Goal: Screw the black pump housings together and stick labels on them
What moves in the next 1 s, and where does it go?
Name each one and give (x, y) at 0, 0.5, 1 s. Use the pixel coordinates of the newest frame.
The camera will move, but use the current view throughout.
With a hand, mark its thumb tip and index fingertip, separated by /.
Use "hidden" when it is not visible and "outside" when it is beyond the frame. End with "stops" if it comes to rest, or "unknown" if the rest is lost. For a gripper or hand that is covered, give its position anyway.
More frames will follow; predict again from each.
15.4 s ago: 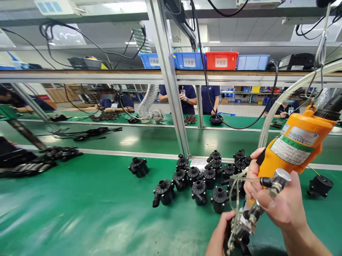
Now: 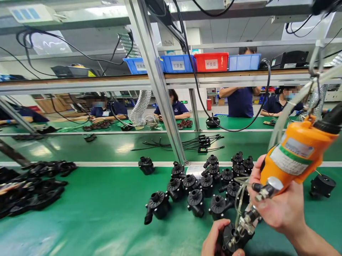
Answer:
orange electric screwdriver: (286, 164) (271, 162) hidden
right hand: (247, 185)/(256, 162) (238, 181)/(249, 166) unknown

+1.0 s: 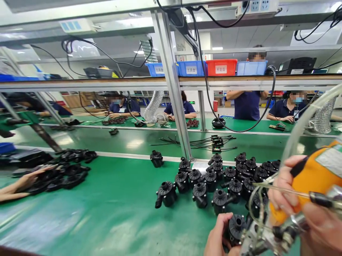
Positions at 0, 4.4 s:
black pump housing: (236, 230) (236, 208)
black pump housing: (157, 159) (231, 230)
left hand: (245, 254)/(235, 219) (238, 246)/(230, 224)

